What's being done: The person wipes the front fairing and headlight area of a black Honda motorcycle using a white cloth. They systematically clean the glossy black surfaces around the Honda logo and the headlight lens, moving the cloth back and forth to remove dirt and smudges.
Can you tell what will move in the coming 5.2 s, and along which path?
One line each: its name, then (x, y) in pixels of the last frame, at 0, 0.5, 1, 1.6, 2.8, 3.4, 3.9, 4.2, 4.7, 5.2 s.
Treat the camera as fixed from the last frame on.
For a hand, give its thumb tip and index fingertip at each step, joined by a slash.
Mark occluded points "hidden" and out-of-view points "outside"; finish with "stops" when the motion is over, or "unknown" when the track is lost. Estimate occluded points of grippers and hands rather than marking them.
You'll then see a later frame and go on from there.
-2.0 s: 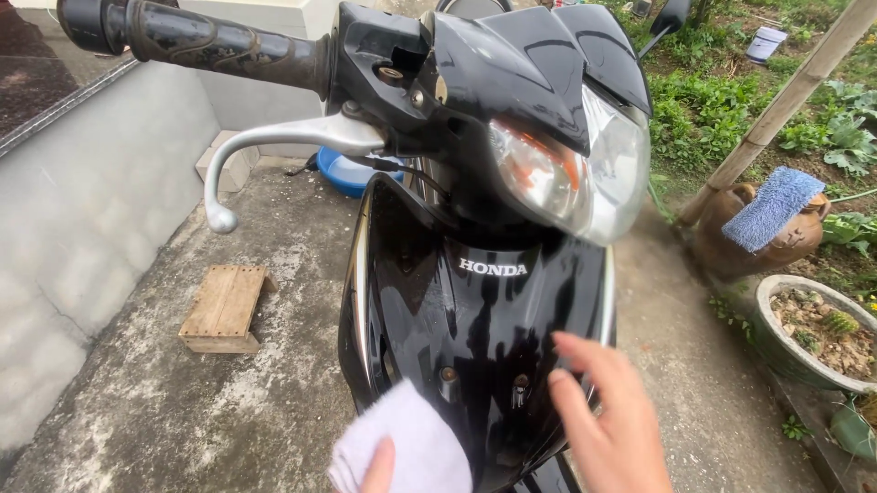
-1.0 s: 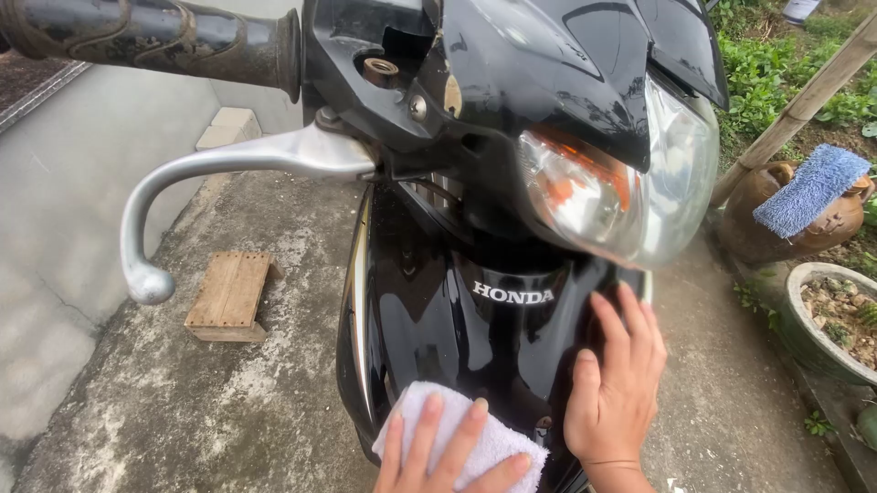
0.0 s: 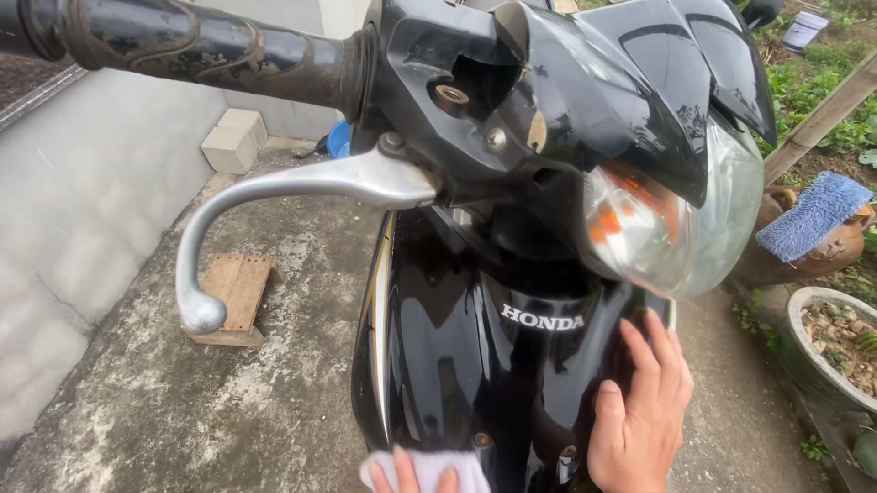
white cloth: (425, 474) (473, 436) (489, 452) (471, 315) (457, 400) outside outside (493, 402) (403, 310) (401, 277)
left hand: (438, 449)/(418, 397) (520, 449)/(527, 408) (517, 472)/(541, 421) (529, 351)/(505, 280) (508, 453)/(502, 372) outside/(550, 472) outside (545, 463)/(571, 415) (449, 363)/(442, 294) (446, 318)/(429, 254)
right hand: (602, 375)/(615, 321) (608, 380)/(621, 325) (607, 386)/(623, 326) (624, 388)/(625, 328) (615, 386)/(624, 328) (616, 386)/(625, 329) (627, 387)/(626, 329) (621, 387)/(624, 330) stops

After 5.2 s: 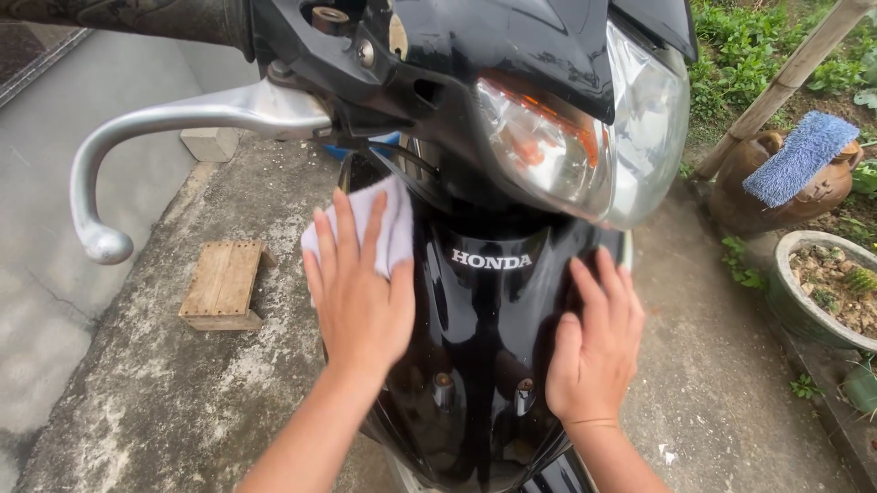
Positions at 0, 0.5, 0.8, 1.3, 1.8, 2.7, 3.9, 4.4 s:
white cloth: (359, 230) (373, 214) (436, 410) (437, 418) (419, 369) (388, 284) (399, 413) hidden
left hand: (407, 268)/(385, 207) (416, 242)/(406, 179) (470, 420)/(465, 381) (477, 427)/(470, 382) unknown

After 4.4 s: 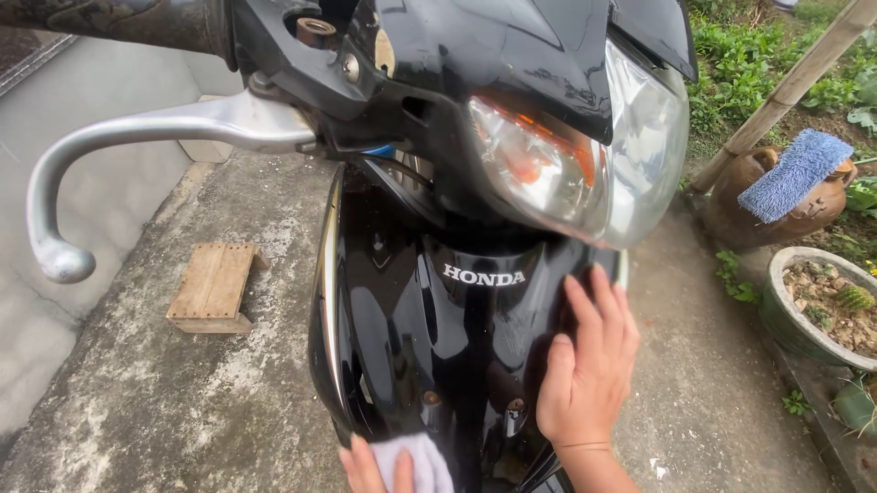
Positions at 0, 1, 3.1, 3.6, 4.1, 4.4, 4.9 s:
white cloth: hidden hidden (586, 447) (639, 311) (596, 257) (558, 409) (551, 458)
right hand: (564, 336)/(571, 279) (568, 338)/(573, 280) outside/(603, 443) (630, 315)/(653, 279) (555, 285)/(566, 226) (515, 435)/(524, 381) (507, 474)/(530, 438)

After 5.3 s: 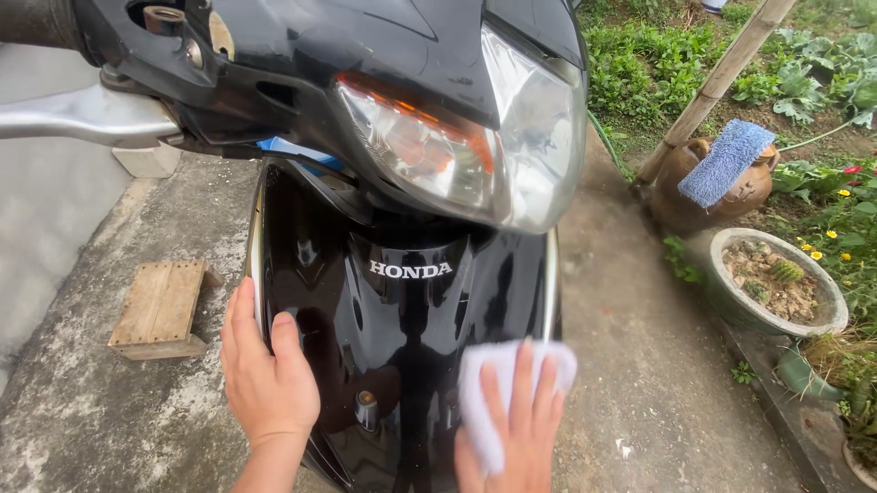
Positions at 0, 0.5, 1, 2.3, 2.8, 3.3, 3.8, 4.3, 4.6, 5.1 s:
white cloth: (513, 394) (509, 304) (503, 298) (543, 272) (564, 297) (506, 296) (509, 295) (507, 289) (514, 306) (510, 343)
left hand: (281, 318)/(248, 278) (283, 321)/(249, 280) (281, 322)/(245, 279) (285, 326)/(248, 281) (284, 327)/(247, 282) (285, 326)/(255, 277) (354, 322)/(336, 257) stops
right hand: (465, 423)/(484, 368) (462, 348)/(480, 280) (455, 342)/(470, 269) (514, 318)/(531, 249) (538, 328)/(553, 269) (460, 337)/(473, 268) (455, 339)/(463, 266) (456, 330)/(468, 258) (489, 346)/(480, 279) (477, 374)/(487, 307)

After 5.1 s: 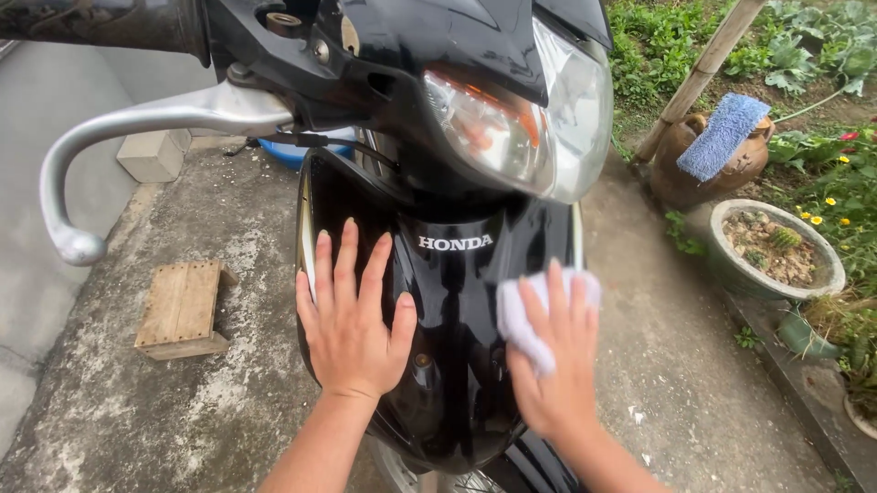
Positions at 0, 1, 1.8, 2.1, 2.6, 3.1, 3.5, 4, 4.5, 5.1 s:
white cloth: (545, 312) (546, 330) (559, 261) (553, 292) (545, 340) (538, 332) (553, 376) (533, 427) (519, 434) (553, 367)
right hand: (516, 342)/(522, 281) (517, 366)/(519, 303) (542, 299)/(540, 238) (545, 319)/(541, 261) (537, 352)/(529, 298) (526, 349)/(516, 297) (530, 396)/(545, 343) (516, 435)/(546, 397) (497, 450)/(494, 413) (536, 391)/(526, 343)

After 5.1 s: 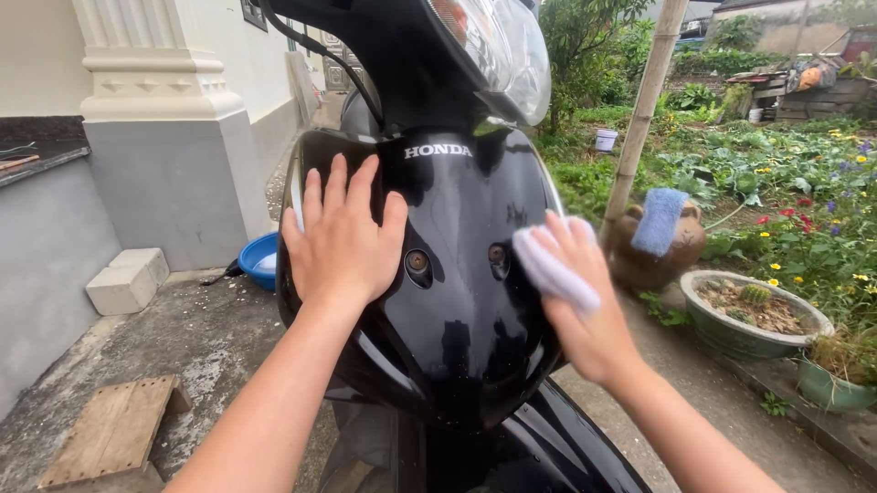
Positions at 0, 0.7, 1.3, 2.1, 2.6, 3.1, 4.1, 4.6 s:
white cloth: (554, 263) (550, 215) (543, 202) (535, 330) (540, 279) (533, 340) (552, 297) (532, 264)
left hand: (394, 202)/(372, 169) (393, 202)/(370, 165) (389, 202)/(368, 167) (386, 205)/(364, 172) (406, 243)/(386, 200) (407, 280)/(396, 225) stops
right hand: (543, 304)/(519, 243) (534, 237)/(530, 188) (531, 238)/(516, 178) (517, 356)/(501, 286) (524, 315)/(506, 251) (523, 385)/(498, 317) (533, 322)/(519, 264) (532, 304)/(507, 247)

